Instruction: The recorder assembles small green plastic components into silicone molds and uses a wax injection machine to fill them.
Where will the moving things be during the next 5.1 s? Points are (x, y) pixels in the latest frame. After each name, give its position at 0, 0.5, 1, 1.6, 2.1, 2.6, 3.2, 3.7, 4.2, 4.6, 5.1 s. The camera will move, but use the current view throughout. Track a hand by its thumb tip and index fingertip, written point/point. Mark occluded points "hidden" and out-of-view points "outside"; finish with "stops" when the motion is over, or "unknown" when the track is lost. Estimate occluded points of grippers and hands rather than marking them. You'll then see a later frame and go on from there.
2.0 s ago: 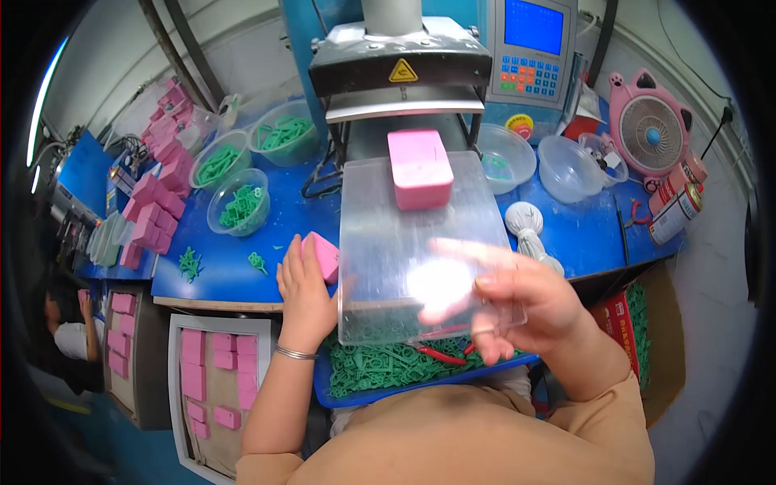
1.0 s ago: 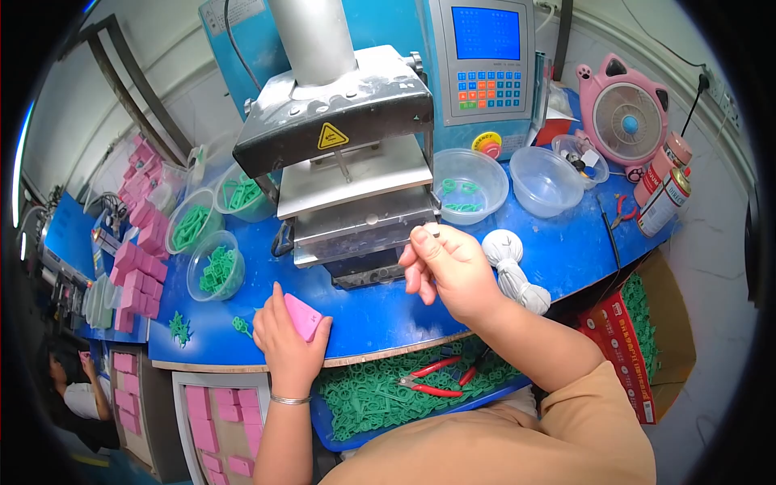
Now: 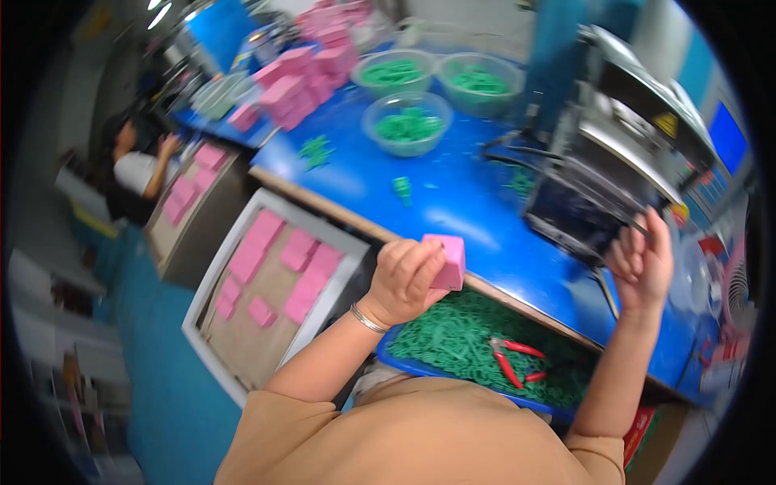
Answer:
medium pink silicone mold: (444, 262) (277, 280) (287, 279) stops
small pink split mold: (262, 312) (262, 312) (262, 312) (548, 291) (542, 287) (536, 289) (524, 286) (523, 290) (549, 293) (536, 248) (542, 250)
green openwork wax piece: hidden hidden hidden hidden hidden (529, 287) (527, 289) (529, 291) (612, 310) (603, 327) (553, 335)
short pink and yellow insert: hidden hidden hidden hidden hidden hidden hidden hidden (607, 330) (590, 321) (538, 337)
long pink and yellow insert: hidden hidden hidden hidden hidden hidden hidden hidden (612, 291) (616, 336) (568, 334)
left hand: (447, 281)/(438, 246) (295, 286)/(265, 270) (267, 304)/(252, 295) (520, 314)/(542, 260) (530, 309)/(535, 264) (522, 309)/(515, 258) (525, 308)/(521, 257) (517, 311)/(539, 263) (529, 310)/(529, 262) (541, 290)/(522, 227) (537, 355)/(549, 325)
right hand: (652, 208)/(643, 248) (652, 208)/(642, 245) (619, 227)/(605, 271) (519, 314)/(551, 255) (522, 305)/(545, 273) (561, 301)/(581, 270) (519, 312)/(540, 280) (519, 315)/(537, 279) (588, 342)/(595, 270) (634, 339)/(561, 313) (568, 339)/(566, 323)

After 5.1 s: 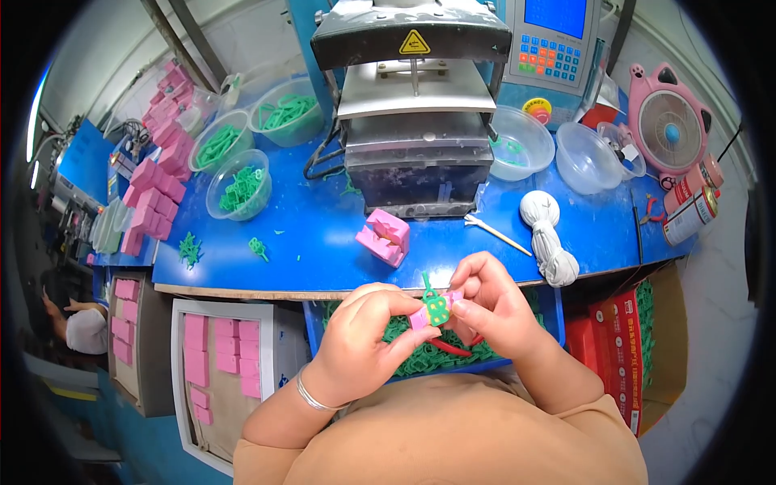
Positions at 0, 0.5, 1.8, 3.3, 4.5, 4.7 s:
green openwork wax piece: (436, 309) (429, 334) (435, 338) (463, 371) (432, 328) (434, 334)
short pink and yellow insert: (421, 319) (414, 343) (417, 338) (431, 392) (329, 260) (329, 260)
long pink and yellow insert: (453, 299) hidden (450, 334) hidden (443, 333) (448, 339)
left hand: (432, 334)/(420, 304) (434, 344)/(435, 312) (416, 354)/(409, 328) (426, 392)/(409, 406) (424, 347)/(415, 312) (423, 350)/(424, 310)
right hand: (455, 306)/(450, 289) (433, 318)/(440, 309) (425, 363)/(423, 325) (477, 377)/(473, 354) (450, 324)/(426, 299) (449, 328)/(424, 304)

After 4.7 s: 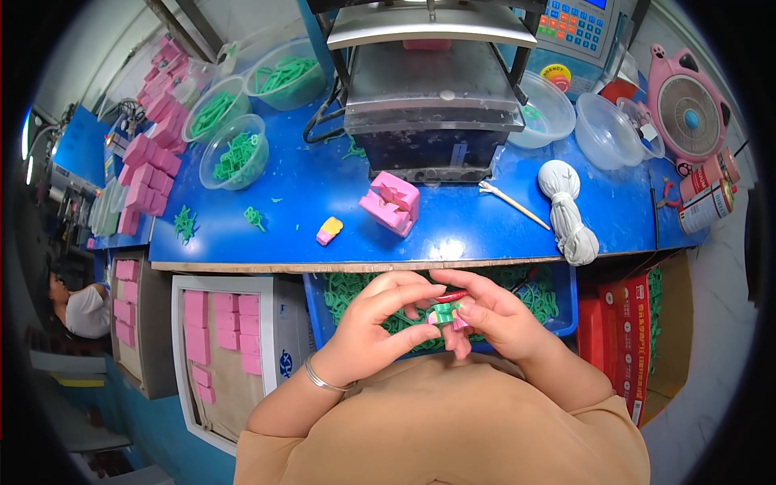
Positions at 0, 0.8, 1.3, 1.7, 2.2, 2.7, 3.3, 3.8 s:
green openwork wax piece: (444, 313) (434, 312) (437, 300) (433, 314) (431, 319) (433, 328) (426, 329) (430, 318)
long pink and yellow insert: (458, 318) (450, 312) (450, 297) (447, 308) stops
left hand: (431, 330)/(433, 287) (420, 321)/(432, 296) (432, 326)/(424, 279) (433, 326)/(438, 297) (437, 330)/(437, 306) (441, 336)/(441, 313) (428, 340)/(430, 319) (437, 353)/(424, 281)
right hand: (460, 306)/(433, 279) (448, 328)/(437, 298) (452, 312)/(443, 286) (441, 315)/(444, 302) (442, 318)/(451, 309) (443, 324)/(453, 313) (444, 323)/(448, 313) (448, 323)/(451, 303)

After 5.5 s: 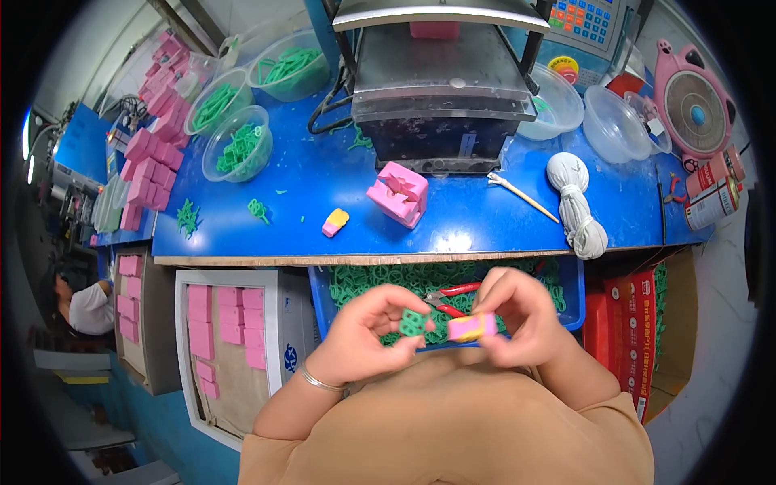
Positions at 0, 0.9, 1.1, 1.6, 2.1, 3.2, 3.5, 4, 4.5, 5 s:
green openwork wax piece: (412, 324) (407, 310) (419, 330) (386, 288) (403, 299) (416, 324) (415, 325) (424, 321) (427, 324) (429, 325)
long pink and yellow insert: (472, 327) (455, 349) (452, 353) (458, 321) (469, 321) (463, 335) (463, 334) (469, 325) (474, 324) (467, 341)
left hand: (418, 340)/(421, 306) (421, 325)/(419, 311) (422, 328)/(419, 314) (407, 302)/(404, 297) (420, 317)/(424, 305) (430, 329)/(427, 307) (429, 327)/(427, 299) (421, 339)/(419, 301) (423, 343)/(419, 304) (425, 345)/(424, 305)
right hand: (475, 335)/(480, 306) (429, 331)/(442, 337) (428, 324)/(440, 347) (442, 287)/(442, 304) (433, 324)/(435, 308) (433, 307)/(428, 313) (434, 308)/(430, 313) (442, 313)/(449, 316) (445, 323)/(450, 321) (450, 323)/(456, 332)

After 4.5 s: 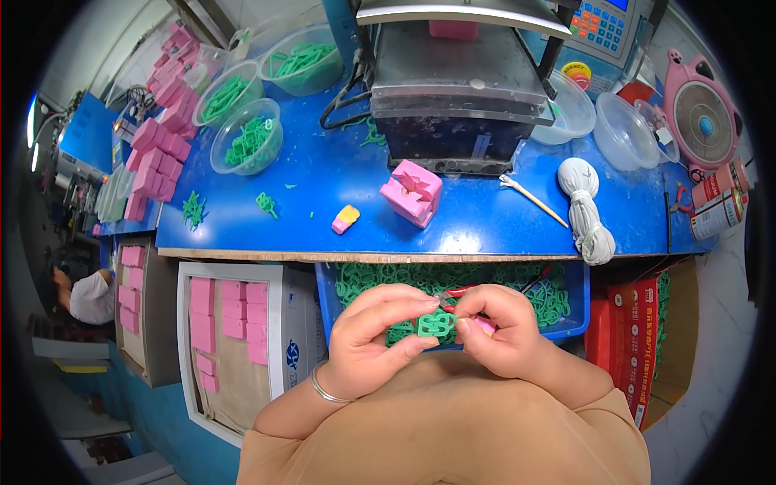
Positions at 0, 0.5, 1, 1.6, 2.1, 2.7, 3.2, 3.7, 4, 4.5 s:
long pink and yellow insert: (483, 326) (474, 343) (466, 358) stops
left hand: (431, 344)/(429, 304) (433, 345)/(434, 306) (434, 344)/(435, 300) (441, 356)/(436, 306) (443, 360)/(438, 306) (443, 365)/(438, 311) (438, 345)/(434, 296) (443, 353)/(431, 288) (440, 350)/(432, 296) (436, 342)/(437, 304)
right hand: (454, 324)/(458, 322) (458, 325)/(464, 333) (448, 337)/(457, 338) (455, 338)/(463, 345) (458, 334)/(465, 348) (457, 333)/(467, 353) (468, 318)/(467, 346) (464, 326)/(466, 347) (460, 328)/(465, 345) (456, 334)/(462, 336)

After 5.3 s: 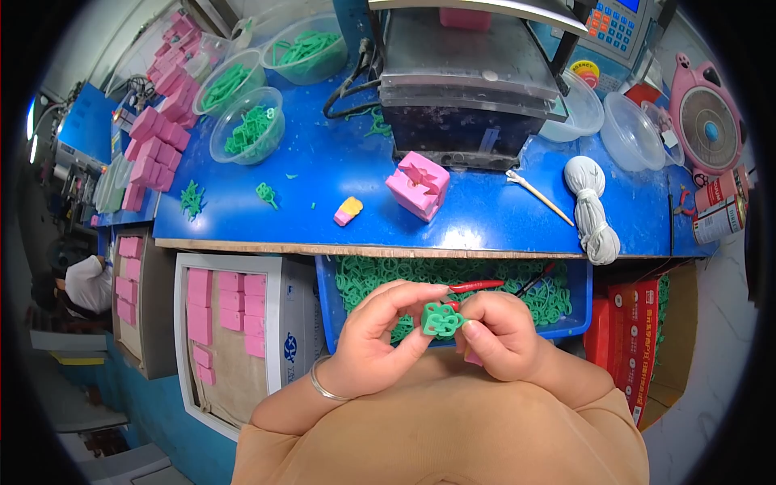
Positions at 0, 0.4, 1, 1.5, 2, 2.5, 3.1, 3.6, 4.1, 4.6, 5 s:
small pink split mold: (417, 186) (417, 186) (417, 186) (417, 186) (417, 186) (417, 186) (417, 186) (417, 186) (452, 218) (433, 234) (430, 239)
green openwork wax piece: (441, 320) (231, 157) hidden hidden hidden hidden hidden hidden hidden hidden hidden
short pink and yellow insert: (348, 211) (348, 211) (350, 215) (430, 289) (424, 307) (437, 309) (443, 316) (453, 292) (500, 223) (475, 220) hidden
long pink and yellow insert: (473, 355) (517, 218) (493, 217) (451, 289) (452, 309) (450, 333) (440, 340) (445, 318) (490, 253) (473, 240) (445, 247)
left hand: (431, 329)/(441, 294) (241, 159)/(236, 142) (366, 235)/(351, 203) (427, 306)/(421, 283) (431, 320)/(430, 295) (430, 319)/(443, 292) (446, 329)/(458, 301) (434, 298)/(442, 274) (449, 245)/(441, 192) (416, 255)/(410, 200) (430, 260)/(422, 202)
right hand: (459, 328)/(464, 334) (511, 221)/(512, 214) (502, 228)/(498, 199) (458, 300)/(453, 270) (453, 322)/(447, 288) (444, 349)/(436, 285) (435, 341)/(443, 299) (444, 324)/(458, 271) (468, 277)/(504, 212) (471, 257)/(481, 204) (445, 268)/(456, 216)

